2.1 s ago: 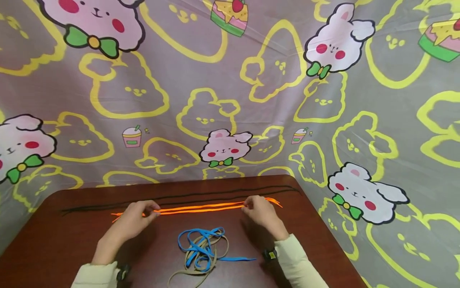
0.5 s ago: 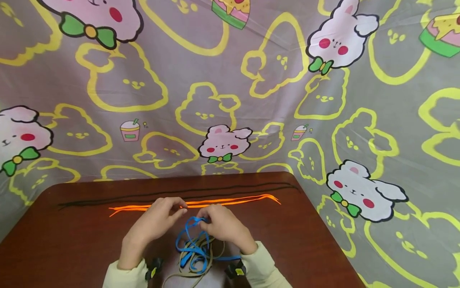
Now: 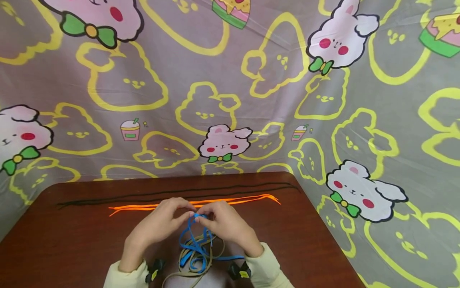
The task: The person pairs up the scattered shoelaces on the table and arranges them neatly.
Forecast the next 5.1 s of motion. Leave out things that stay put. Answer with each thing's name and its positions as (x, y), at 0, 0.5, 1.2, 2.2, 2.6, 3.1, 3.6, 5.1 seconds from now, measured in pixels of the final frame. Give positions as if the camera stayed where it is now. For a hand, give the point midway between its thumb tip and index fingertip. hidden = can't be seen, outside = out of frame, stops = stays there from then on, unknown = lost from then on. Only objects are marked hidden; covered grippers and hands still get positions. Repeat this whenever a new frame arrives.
blue shoelace: (191, 235) (191, 235) (192, 237) (185, 234) (183, 219) (190, 211) (199, 198) (206, 201)
left hand: (194, 214) (195, 220) (200, 218) (196, 220) (193, 220) (190, 216) (179, 202) (122, 209)
right hand: (194, 221) (195, 222) (197, 223) (222, 206) (236, 198) (251, 191) (263, 187) (288, 196)

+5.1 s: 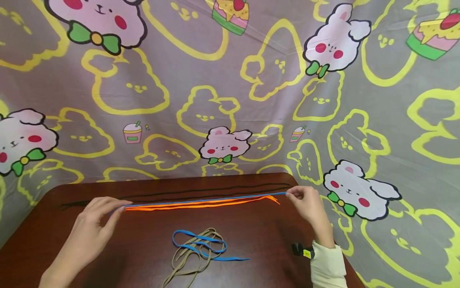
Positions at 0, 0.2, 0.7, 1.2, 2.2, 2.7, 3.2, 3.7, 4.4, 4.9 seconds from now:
blue shoelace: (207, 201) (204, 202) (197, 205) (189, 211) (194, 218) stops
blue shoelace: (200, 241) (200, 241) (200, 241) (200, 241) (200, 241) (200, 241) (200, 241) (200, 241) (190, 241) (186, 231)
left hand: (126, 208) (117, 210) (100, 212) (93, 217) unknown
right hand: (287, 195) (288, 197) (288, 200) (283, 209) (281, 211) (282, 209) (279, 207) (222, 222) (207, 249) (204, 251)

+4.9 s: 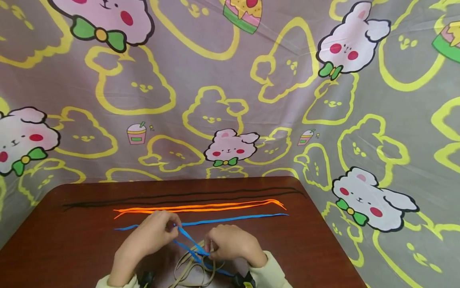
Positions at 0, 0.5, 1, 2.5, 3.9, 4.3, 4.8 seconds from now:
blue shoelace: (192, 240) (201, 230) (201, 220) (196, 206) (199, 206) (197, 205) (202, 211)
left hand: (179, 232) (180, 228) (166, 222) (120, 201) (102, 207) (98, 205) (108, 218)
right hand: (209, 258) (228, 245) (243, 228) (272, 212) (290, 206) stops

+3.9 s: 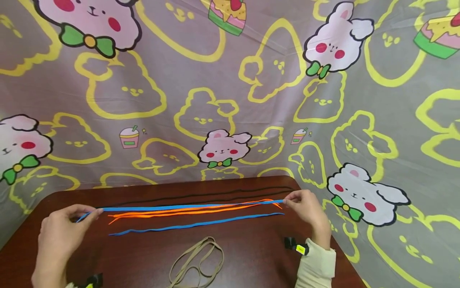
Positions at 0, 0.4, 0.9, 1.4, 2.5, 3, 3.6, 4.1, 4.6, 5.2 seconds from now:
blue shoelace: (191, 206) (190, 206) (195, 212) (193, 224) (196, 227) stops
tan shoelace: (192, 258) (192, 258) (192, 258) (192, 258) (192, 258) (192, 258) (187, 258) (179, 251) (176, 238) (187, 230)
left hand: (94, 211) (90, 209) (101, 222) (102, 233) (111, 236) (134, 229) (176, 260) (178, 250) (181, 233) (186, 236)
right hand: (284, 204) (286, 202) (287, 203) (283, 212) (281, 217) (264, 211) (194, 247) (187, 257) (180, 244) (197, 232)

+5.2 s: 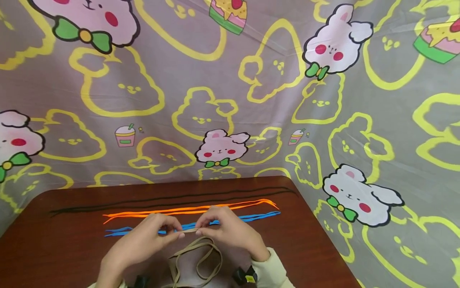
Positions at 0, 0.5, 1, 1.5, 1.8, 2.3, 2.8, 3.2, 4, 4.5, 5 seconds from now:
tan shoelace: (187, 232) (174, 229) (165, 224) (166, 214) (172, 210) (183, 200) (189, 195) (191, 195) (185, 203) (184, 212) (183, 221)
left hand: (184, 237) (166, 234) (156, 229) (149, 220) (145, 217) (133, 206) (118, 199) (111, 199) (82, 211) (78, 223) (81, 232)
right hand: (195, 233) (209, 224) (230, 210) (244, 202) (250, 199) (258, 196) (265, 194) (271, 194) (280, 197) (279, 202) (279, 211)

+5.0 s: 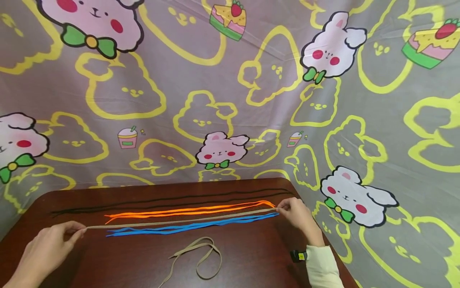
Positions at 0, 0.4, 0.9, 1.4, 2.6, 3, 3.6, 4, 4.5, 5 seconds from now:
tan shoelace: (183, 222) (184, 231) (184, 237) (185, 238) (185, 239) (186, 239) (127, 246) stops
tan shoelace: (209, 249) (209, 249) (209, 249) (209, 249) (209, 249) (209, 249) (209, 249) (201, 250) (198, 238) (198, 235)
left hand: (84, 231) (87, 243) (85, 252) (88, 256) (89, 253) (101, 248) (176, 253) (194, 249) (197, 239) (195, 239)
right hand: (278, 212) (277, 221) (278, 224) (281, 226) (282, 226) (276, 221) (218, 239) (211, 253) (201, 238) (200, 234)

